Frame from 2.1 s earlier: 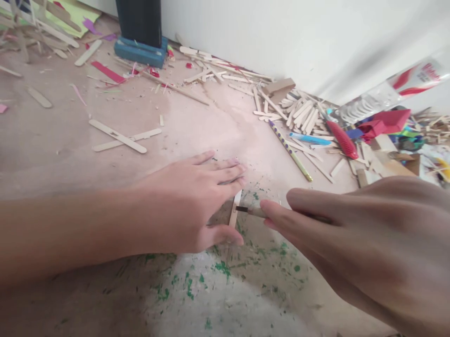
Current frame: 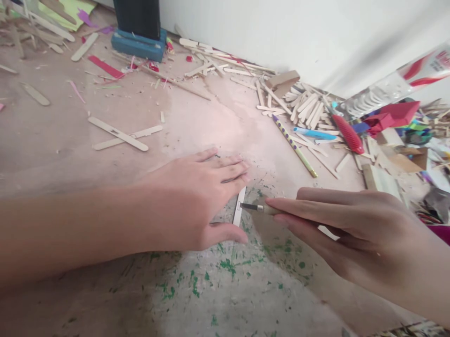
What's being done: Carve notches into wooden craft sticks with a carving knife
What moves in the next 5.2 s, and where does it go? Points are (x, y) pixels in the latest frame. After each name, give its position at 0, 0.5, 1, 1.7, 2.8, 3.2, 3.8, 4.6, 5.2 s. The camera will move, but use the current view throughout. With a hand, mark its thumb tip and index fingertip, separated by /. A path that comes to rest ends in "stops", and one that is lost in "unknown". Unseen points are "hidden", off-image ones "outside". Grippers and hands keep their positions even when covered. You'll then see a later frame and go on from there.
wooden craft stick: (239, 206) (239, 206) (238, 205) (238, 206) (229, 198) (226, 225) (228, 229) stops
wooden-handled carving knife: (269, 210) (268, 211) (268, 211) (268, 210) (270, 210) (271, 218) (257, 227) (252, 227) (252, 228)
left hand: (250, 236)/(249, 174) (250, 234)/(249, 175) (248, 234)/(248, 175) (249, 234)/(248, 173) (220, 207)/(233, 185) (201, 215)/(202, 237) (204, 216)/(211, 237) (196, 214)/(211, 239) (197, 218)/(212, 235)
right hand: (279, 214)/(259, 217) (288, 217)/(286, 239) (288, 219)/(265, 211) (282, 219)/(266, 219) (279, 213)/(261, 217) (275, 221)/(261, 233) (265, 228)/(246, 234) (263, 233)/(243, 234) (262, 235)/(243, 239)

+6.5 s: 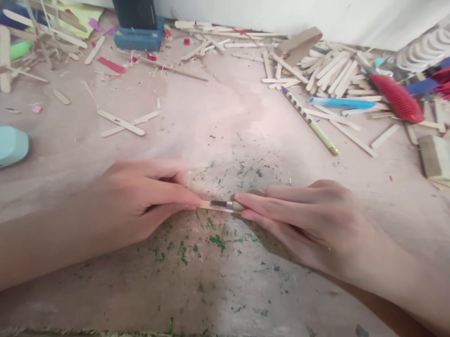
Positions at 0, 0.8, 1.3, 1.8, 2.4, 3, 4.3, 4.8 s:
right hand: (249, 211)/(244, 221) (253, 212)/(236, 209) (255, 212)/(234, 206) (257, 211)/(239, 204) (254, 211)/(238, 203) (259, 212)/(239, 205) (257, 209)/(239, 203) (249, 210)/(232, 202)

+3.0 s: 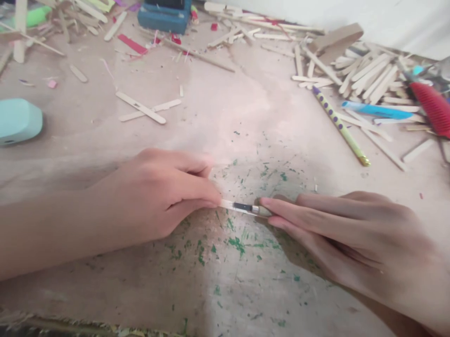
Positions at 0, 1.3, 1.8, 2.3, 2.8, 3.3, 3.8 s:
right hand: (281, 218)/(261, 209) (280, 215)/(261, 207) (271, 215)/(253, 205) stops

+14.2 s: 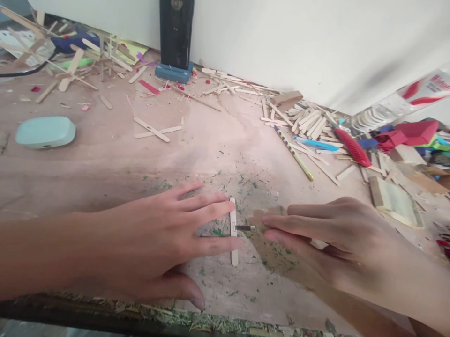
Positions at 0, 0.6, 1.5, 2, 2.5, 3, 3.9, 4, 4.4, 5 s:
wooden-handled carving knife: (262, 229) (261, 229) (261, 230) (261, 229) (260, 230) (278, 224) (262, 227) stops
left hand: (209, 302)/(241, 241) (209, 296)/(238, 242) (209, 291)/(238, 245) (209, 289)/(239, 244) (206, 288)/(238, 245) (209, 290)/(239, 242) (210, 291)/(240, 242) (211, 291)/(239, 242) (208, 287)/(236, 242) (207, 284)/(237, 241)
right hand: (268, 229)/(265, 243) (271, 229)/(277, 250) (273, 232)/(263, 242) (273, 234)/(256, 231) (266, 231)/(254, 245) (284, 230)/(291, 231) (275, 230)/(254, 230) unknown

